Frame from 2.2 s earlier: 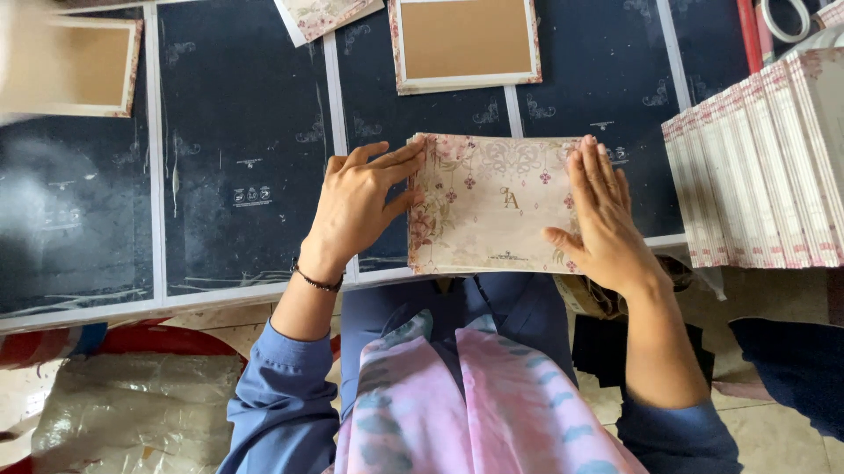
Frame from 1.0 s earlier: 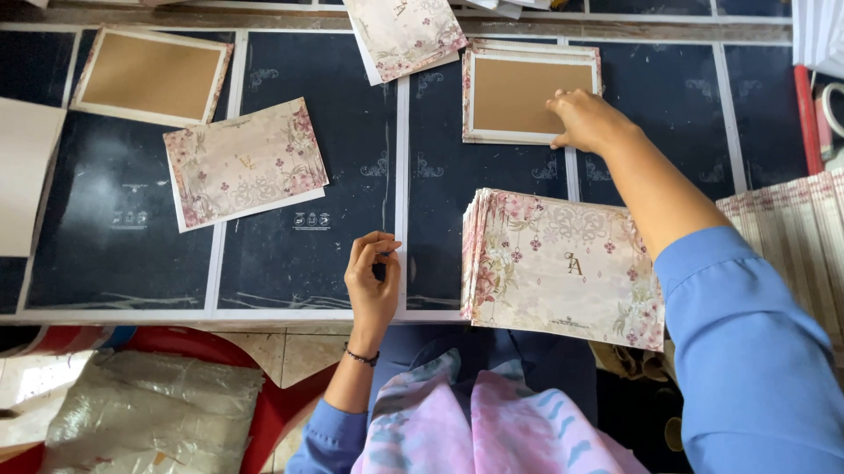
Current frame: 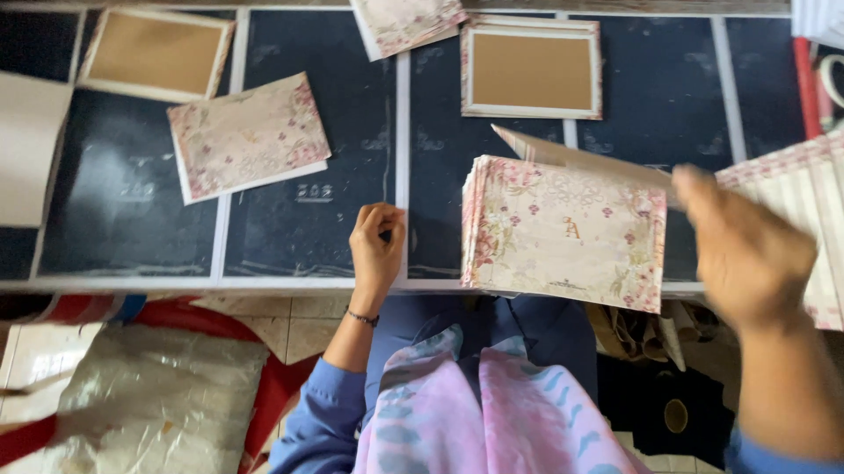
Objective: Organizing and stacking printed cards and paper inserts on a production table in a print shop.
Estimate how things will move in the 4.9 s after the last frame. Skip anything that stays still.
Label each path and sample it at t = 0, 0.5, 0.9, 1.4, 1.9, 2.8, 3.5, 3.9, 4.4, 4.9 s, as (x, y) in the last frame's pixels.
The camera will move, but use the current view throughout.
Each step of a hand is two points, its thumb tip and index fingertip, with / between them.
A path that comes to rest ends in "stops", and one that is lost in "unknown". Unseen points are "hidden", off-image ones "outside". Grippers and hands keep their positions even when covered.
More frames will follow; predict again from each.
brown board with floral border: (593, 163) (564, 229) (569, 233) (569, 233) (569, 233) (569, 233) hidden hidden hidden hidden
floral printed sheet: (249, 136) (240, 136) (249, 167) (323, 173) (166, 83) (529, 225) (591, 224) (592, 225) (574, 220) (567, 220)
floral printed sheet: (270, 178) (270, 178) (297, 217) (363, 227) (337, 214) (330, 208) stops
left hand: (396, 216)/(401, 216) (322, 124)/(302, 113) (298, 172)/(297, 171) (309, 201)/(311, 192) (14, 90)/(8, 129) (380, 209)/(397, 200) (474, 249)/(469, 244) stops
right hand: (685, 197)/(675, 184) (588, 299)/(592, 276) (513, 327)/(506, 306) (385, 267)/(384, 259) (381, 263)/(380, 255) (611, 273)/(627, 256) (661, 278)/(678, 273) (660, 277)/(675, 273) (641, 269)/(670, 263) (640, 273)/(665, 266)

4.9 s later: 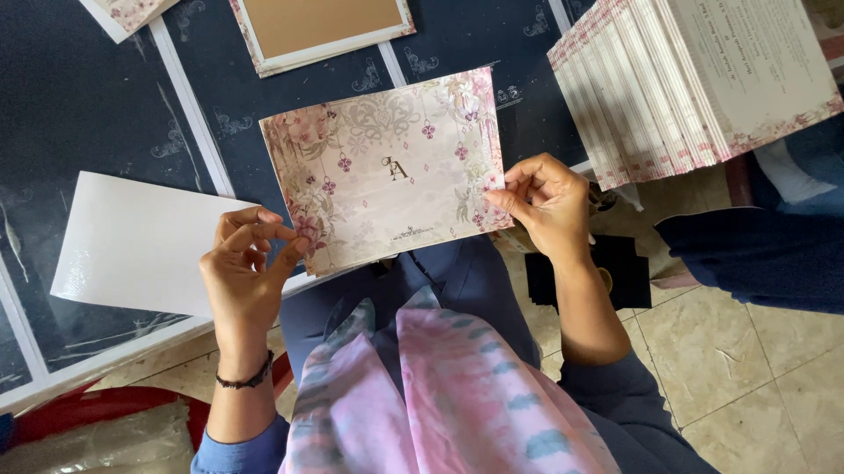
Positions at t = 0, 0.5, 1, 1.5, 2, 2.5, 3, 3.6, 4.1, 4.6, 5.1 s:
brown board with floral border: (324, 26) (324, 26) (324, 26) (324, 26) (324, 26) (324, 26) outside outside (362, 118) (371, 193) (457, 203)
floral printed sheet: (142, 244) (142, 244) (142, 244) (142, 244) (142, 244) (142, 244) (142, 244) (142, 244) (159, 245) (72, 212) (238, 166)
left hand: (306, 237)/(295, 238) (303, 240)/(290, 241) (307, 244)/(283, 203) (300, 215)/(280, 177) (297, 214)/(288, 175) (298, 217)/(284, 173) (298, 217)/(286, 183) (200, 286)/(202, 262) (223, 321)/(200, 296) (23, 320)/(14, 324) outside
right hand: (488, 192)/(508, 177) (485, 197)/(504, 186) (487, 198)/(496, 187) (488, 205)/(494, 190) (455, 182)/(454, 120) (406, 53)/outside (378, 50)/(355, 7) outside (482, 149)/(462, 137) (433, 241)/(419, 233) (418, 300)/(423, 251)

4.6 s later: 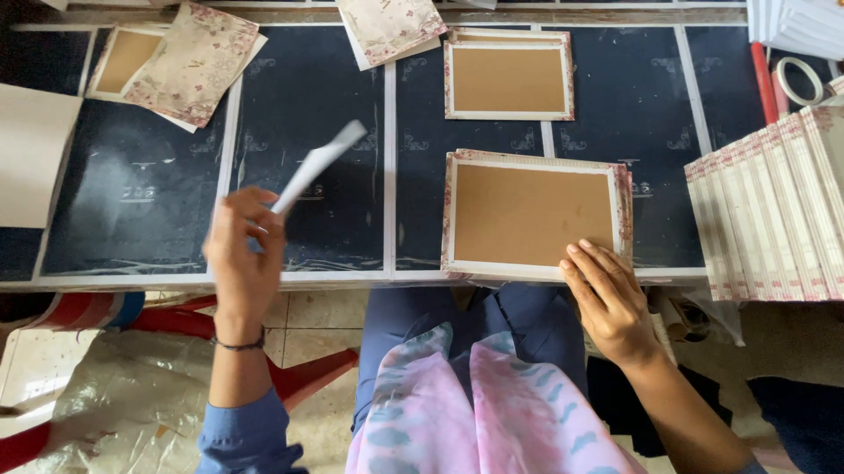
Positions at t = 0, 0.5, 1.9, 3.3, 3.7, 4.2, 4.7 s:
brown board with floral border: (534, 217) (625, 234) hidden hidden hidden hidden hidden
floral printed sheet: (316, 165) (476, 163) (547, 210) (535, 212) stops
left hand: (271, 219)/(271, 218) (329, 220)/(305, 212) (449, 245)/(441, 244) (448, 245)/(433, 232) (451, 249)/(446, 214) (453, 205)/(452, 180) (453, 204)/(452, 177)
right hand: (567, 272)/(559, 261) (572, 295)/(575, 267) (633, 257)/(644, 244) (612, 258)/(625, 248) (614, 258)/(619, 239) (613, 261)/(613, 241) (595, 235)/(601, 191)

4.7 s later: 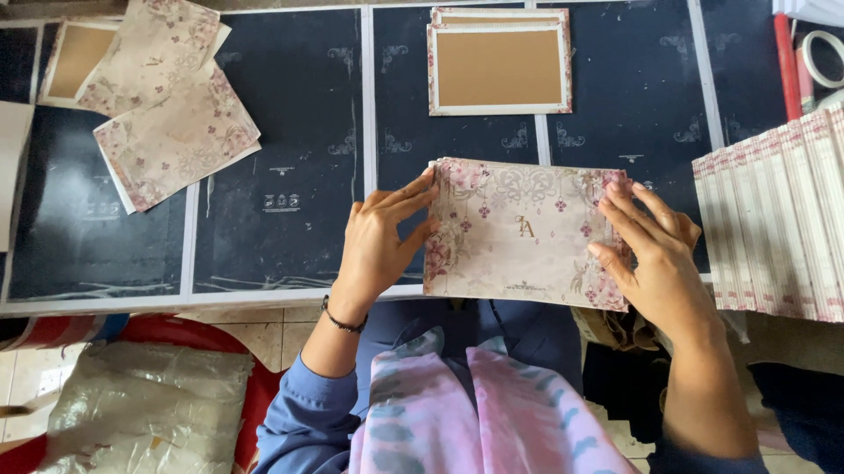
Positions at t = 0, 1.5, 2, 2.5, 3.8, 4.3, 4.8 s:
brown board with floral border: (500, 70) (571, 83) (493, 239) (511, 316) stops
floral printed sheet: (179, 138) (179, 138) (179, 138) (180, 145) (88, 111) (434, 239) (439, 220)
floral printed sheet: (124, 192) (124, 192) (124, 192) hidden (310, 221) (288, 242) (288, 242)
left hand: (437, 219)/(436, 188) (427, 210)/(428, 182) (274, 111)/(276, 122) (235, 126)/(229, 122) outside (216, 323)/(266, 300) (266, 159)/(295, 143)
right hand: (594, 249)/(602, 200) (716, 123)/(697, 85) (549, 315)/(558, 280) (526, 346)/(514, 328) (335, 273)/(340, 257) (553, 192)/(519, 199) (560, 234)/(568, 214)

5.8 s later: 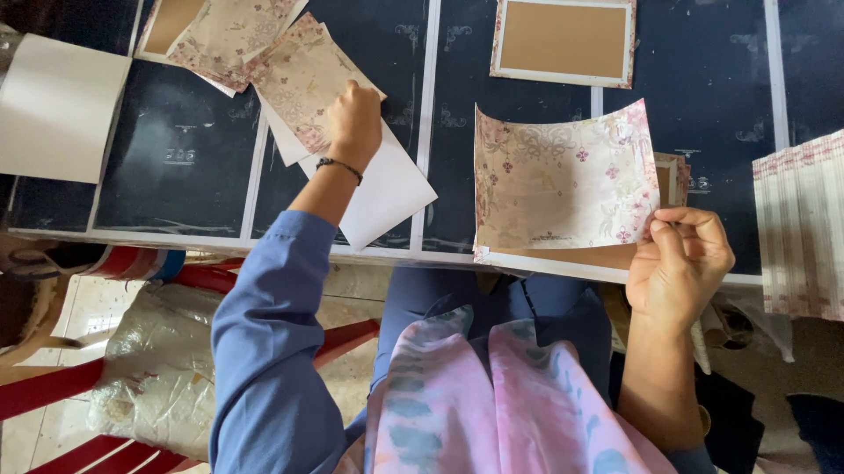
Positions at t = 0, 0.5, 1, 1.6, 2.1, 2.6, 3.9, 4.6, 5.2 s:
floral printed sheet: (564, 182) (562, 179) (562, 182) (569, 182) (605, 209) (597, 208) (584, 206) stops
pair of floral printed sheets: (310, 86) (180, 73) (188, 151) (193, 157) stops
left hand: (359, 111)/(365, 110) (139, 93)/(143, 96) (213, 216)/(202, 203) (471, 209)/(458, 213) (489, 233)/(483, 241) (485, 237)/(479, 242) (488, 237)/(476, 228) (489, 236)/(488, 201) (495, 209)/(499, 166)
right hand: (652, 224)/(663, 220) (648, 225)/(659, 218) (647, 226)/(672, 209) (643, 223)/(671, 211) (693, 274)/(717, 271) (678, 269)/(700, 265) (657, 270)/(686, 260) (660, 279)/(670, 242) (648, 237)/(667, 193)

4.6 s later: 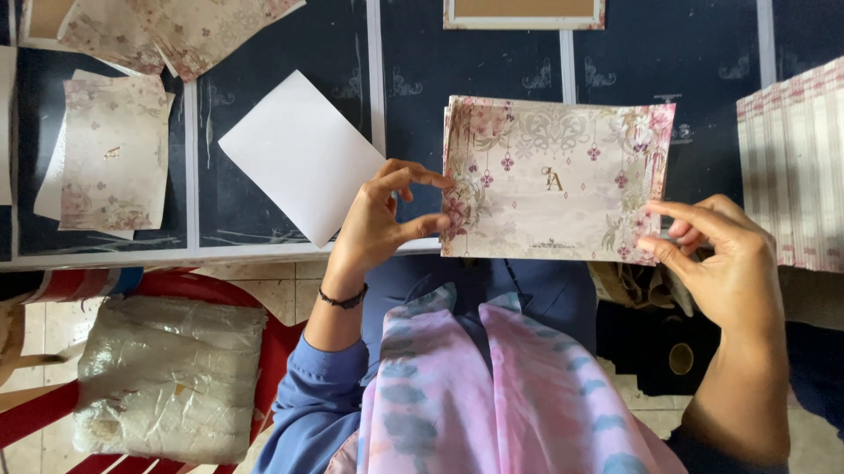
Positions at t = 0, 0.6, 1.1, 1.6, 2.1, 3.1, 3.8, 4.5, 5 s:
brown board with floral border: (524, 12) (524, 12) (524, 12) (524, 12) outside (541, 175) (541, 180) (598, 203) (598, 203)
floral printed sheet: (299, 155) (299, 155) (299, 155) (299, 155) (299, 155) (299, 155) (273, 116) (438, 146) (565, 147)
left hand: (452, 222)/(448, 180) (457, 187)/(458, 136) (456, 193)/(458, 138) (473, 257)/(459, 144) (476, 240)/(458, 150) (265, 227)/(271, 199) (206, 124)/(201, 111) (322, 203)/(236, 196) (414, 186)/(404, 182)
right hand: (642, 244)/(652, 205) (628, 202)/(646, 150) (623, 203)/(636, 150) (610, 31)/outside (548, 27)/outside (570, 240)/(569, 233) (575, 244)/(587, 213) (539, 247)/(541, 223) (654, 236)/(668, 216)

